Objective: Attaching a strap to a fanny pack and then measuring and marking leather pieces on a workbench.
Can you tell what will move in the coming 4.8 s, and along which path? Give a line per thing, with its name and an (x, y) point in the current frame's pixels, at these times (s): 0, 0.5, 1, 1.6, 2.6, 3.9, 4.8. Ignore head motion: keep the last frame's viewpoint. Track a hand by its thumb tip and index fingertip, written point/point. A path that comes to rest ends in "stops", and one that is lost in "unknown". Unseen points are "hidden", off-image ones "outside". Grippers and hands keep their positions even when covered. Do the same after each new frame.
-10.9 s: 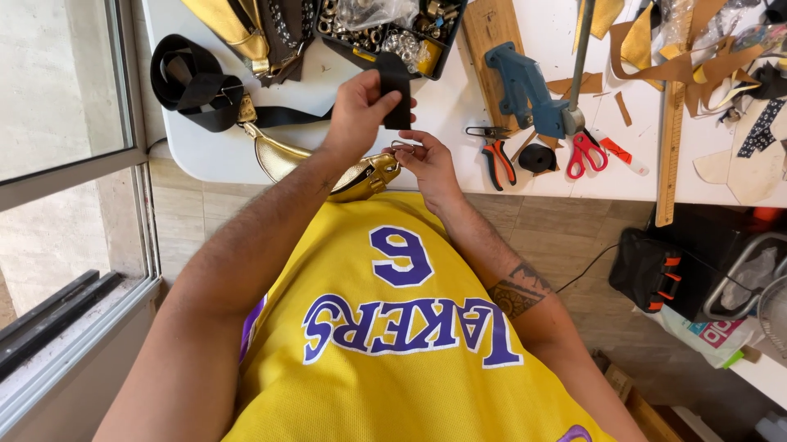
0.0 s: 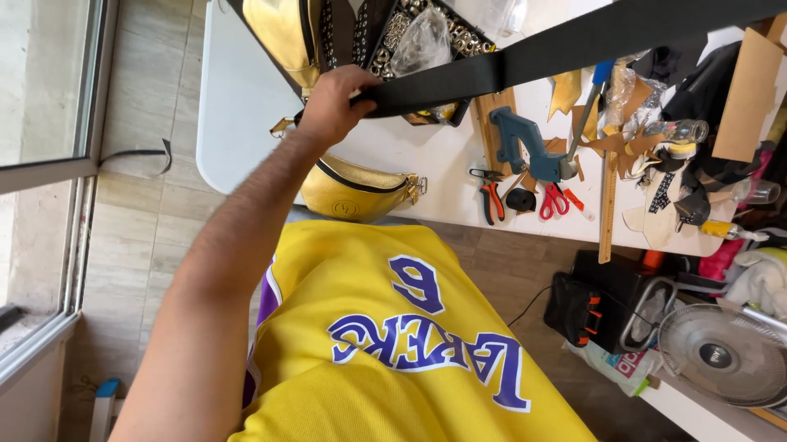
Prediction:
black webbing strap: (492, 74) (397, 84) (487, 89) (353, 97) (261, 114) (276, 140) (276, 140)
long wooden ruler: (609, 184) (609, 184) (609, 184) (609, 184) (609, 184) (652, 147) (684, 173)
tangle of brown leather offcuts: (625, 147) (625, 147) (625, 147) (625, 147) (625, 147) (628, 168) (660, 128)
left hand: (373, 107)/(373, 80) (371, 127)/(362, 102) (584, 200)/(633, 124) (483, 233)/(493, 204) (471, 167)/(472, 162) (641, 184)/(645, 158) (618, 128)/(619, 119)

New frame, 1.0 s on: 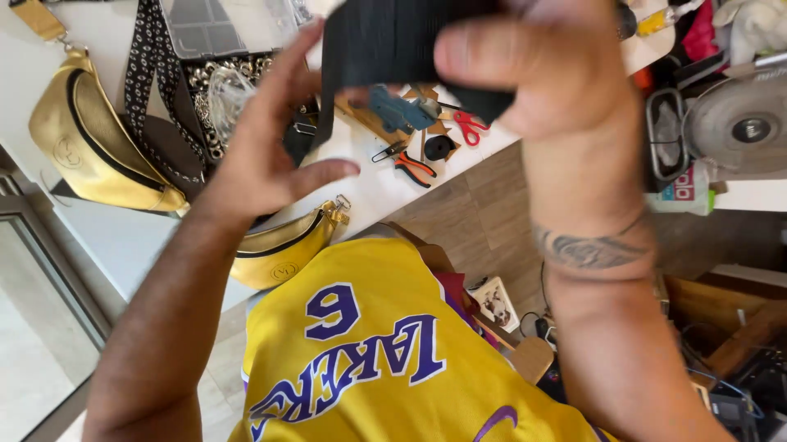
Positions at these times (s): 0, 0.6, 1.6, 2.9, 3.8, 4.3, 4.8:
black webbing strap: (338, 74) (283, 138) (318, 145) (232, 237) stops
long wooden ruler: (513, 63) (513, 63) (513, 63) (518, 3) (565, 2) (525, 37) (586, 42)
gold and brown leather piece: (402, 21) (402, 21) (402, 21) (402, 21) (402, 21) (397, 16) (428, 57)
tangle of brown leather offcuts: (491, 29) (491, 29) (491, 29) (526, 29) (545, 22) stops
left hand: (365, 172)/(333, 89) (377, 222)/(375, 187) (365, 153)/(364, 148) (534, 42)/(520, 18) (466, 17)/(461, 9) (406, 26)/(377, 24) (436, 46)/(410, 32)
right hand: (445, 88)/(408, 15) (373, 215)/(375, 219) (508, 138)/(510, 128) (574, 86)/(578, 69) (641, 93)/(633, 81) (628, 152)/(640, 153) (641, 167)/(655, 170)

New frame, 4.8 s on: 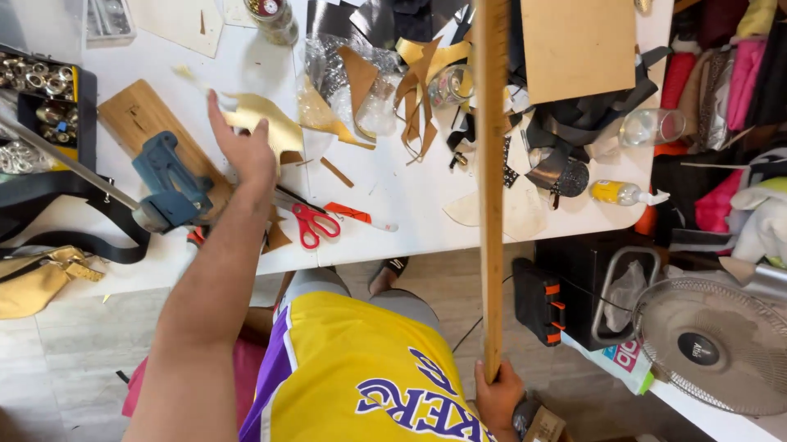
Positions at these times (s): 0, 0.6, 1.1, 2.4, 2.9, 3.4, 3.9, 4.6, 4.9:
long wooden ruler: (492, 184) (518, 248) (499, 292) (491, 293) (469, 286) (465, 277) (471, 271) (440, 238) (422, 209)
gold and brown leather piece: (268, 125) (426, 190) (409, 188) (409, 188) (389, 184) (401, 185) (401, 185) (396, 181) (396, 181)
black pen: (301, 200) (301, 200) (301, 200) (301, 200) (301, 200) (301, 200) (301, 200) (301, 200) (283, 183)
left hand: (263, 120)/(218, 93) (436, 224)/(411, 202) (403, 231)/(391, 215) (398, 215)/(394, 209) (396, 223)/(398, 204) (432, 218)/(410, 189) (430, 217)/(410, 188) (397, 193)/(378, 187) (384, 174)/(362, 169)
right hand: (479, 362)/(490, 376) (543, 389)/(558, 401) (545, 403)/(556, 407) (529, 401)/(540, 405) (515, 385)/(527, 386) (510, 371)/(525, 375) (521, 358)/(538, 362) (374, 222)/(372, 216) (300, 191)/(296, 183)

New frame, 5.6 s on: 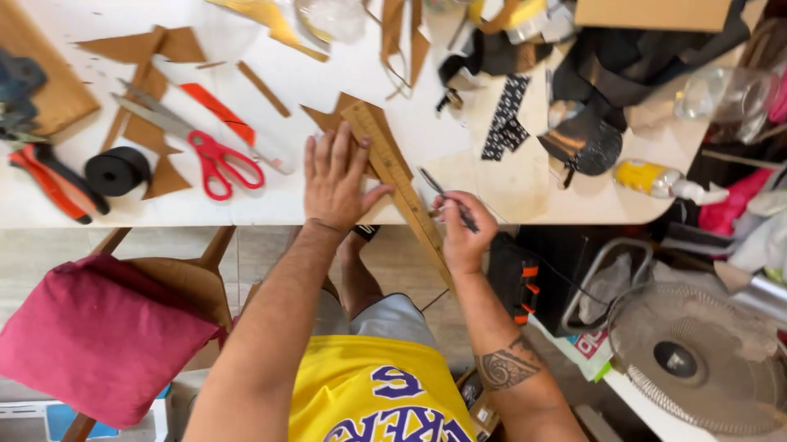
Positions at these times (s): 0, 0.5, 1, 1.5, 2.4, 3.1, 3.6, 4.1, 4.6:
long wooden ruler: (424, 233) (427, 223) (409, 208) (412, 203) (441, 248) (445, 244) (425, 235) (431, 244) (431, 242)
black pen: (448, 200) (440, 194) (404, 134) (427, 221) (382, 192) (365, 159) (407, 104) (387, 77) (371, 81)
left hand: (397, 186)/(368, 133) (402, 183)/(370, 132) (400, 184)/(368, 133) (375, 166)/(369, 131) (357, 160)/(370, 131) (349, 120)/(361, 90) (381, 177)/(365, 131) (379, 171)/(364, 130) (379, 169)/(362, 132)
right hand: (445, 196)/(442, 191) (438, 192)/(437, 187) (401, 134)/(399, 128) (420, 220)/(418, 215) (379, 209)/(379, 198) (366, 175)/(362, 165) (406, 96)/(399, 102) (382, 68)/(378, 75) (361, 72)/(359, 85)

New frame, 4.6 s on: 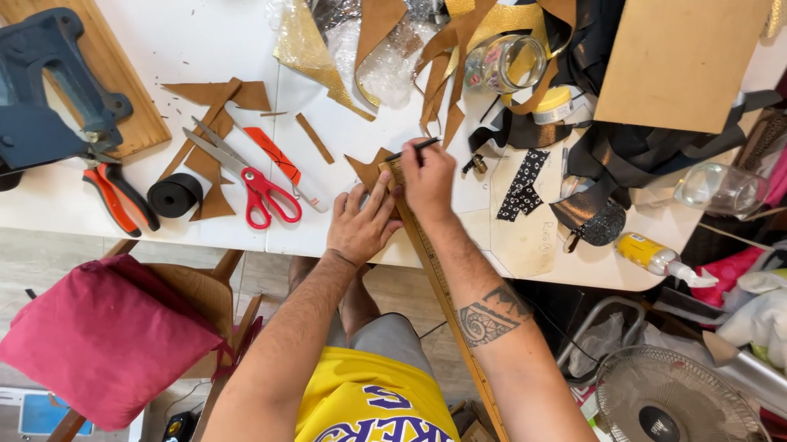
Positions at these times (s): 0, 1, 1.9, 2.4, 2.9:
long wooden ruler: (445, 295) (455, 316) (521, 176) hidden hidden
black pen: (412, 150) (509, 187) hidden hidden hidden
left hand: (406, 223)/(396, 189) (404, 222)/(400, 188) (287, 341)/(294, 314) (246, 346)/(239, 325) (280, 422)/(278, 405)
right hand: (405, 143)/(400, 151) (447, 342)/(468, 333) (514, 145)/(556, 104) unknown

